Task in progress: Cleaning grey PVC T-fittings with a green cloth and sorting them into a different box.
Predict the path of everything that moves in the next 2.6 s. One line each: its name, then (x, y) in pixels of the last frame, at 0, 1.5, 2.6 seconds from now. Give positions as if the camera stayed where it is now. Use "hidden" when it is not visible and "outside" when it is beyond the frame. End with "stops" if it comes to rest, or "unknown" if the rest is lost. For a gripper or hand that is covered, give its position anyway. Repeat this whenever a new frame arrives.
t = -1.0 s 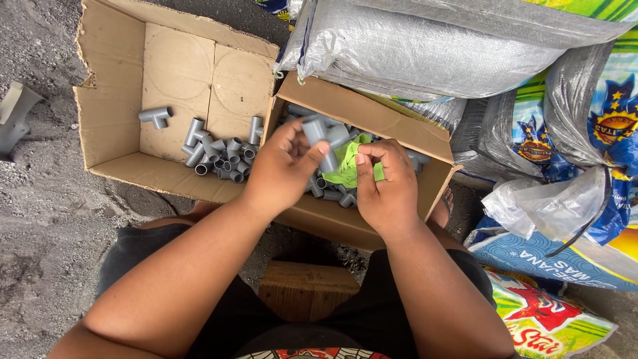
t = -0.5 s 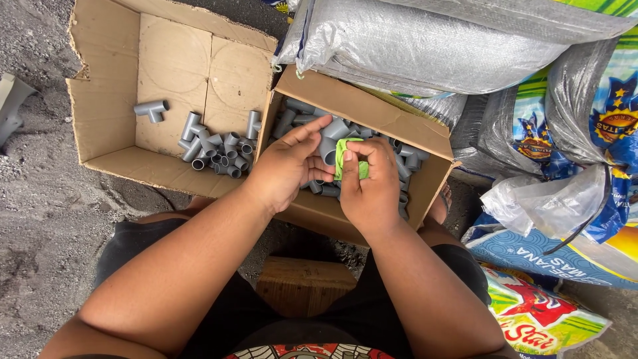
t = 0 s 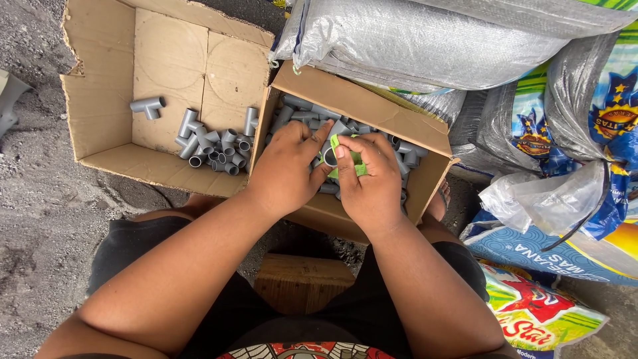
grey PVC T-fitting: (335, 146) (327, 138) (323, 138)

